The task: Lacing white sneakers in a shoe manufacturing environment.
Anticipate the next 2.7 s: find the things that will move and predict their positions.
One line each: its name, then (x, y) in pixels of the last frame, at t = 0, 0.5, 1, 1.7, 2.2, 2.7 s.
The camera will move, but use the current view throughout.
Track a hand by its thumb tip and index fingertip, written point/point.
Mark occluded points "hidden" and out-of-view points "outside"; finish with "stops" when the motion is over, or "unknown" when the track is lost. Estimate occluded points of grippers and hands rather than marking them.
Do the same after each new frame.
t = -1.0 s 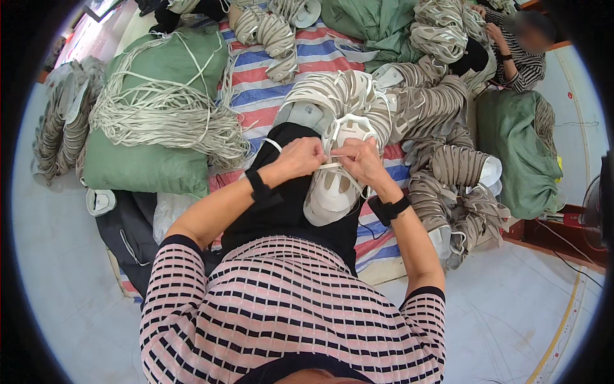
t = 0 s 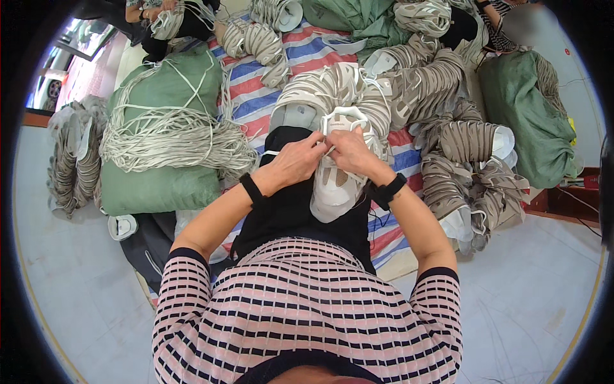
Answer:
white flat shoelace: (331, 155) (362, 142) (346, 156) (350, 144) (352, 151) (339, 160)
left hand: (317, 160)/(322, 150) (326, 151)/(325, 140) (326, 154)/(321, 161) (322, 166)/(325, 154) (332, 154)/(333, 145) (299, 100)/(310, 106)
right hand: (334, 151)/(330, 148) (487, 126)/(485, 116) (395, 126)/(385, 124) (398, 118)/(396, 118) (407, 119)/(405, 128) (369, 163)/(368, 163)

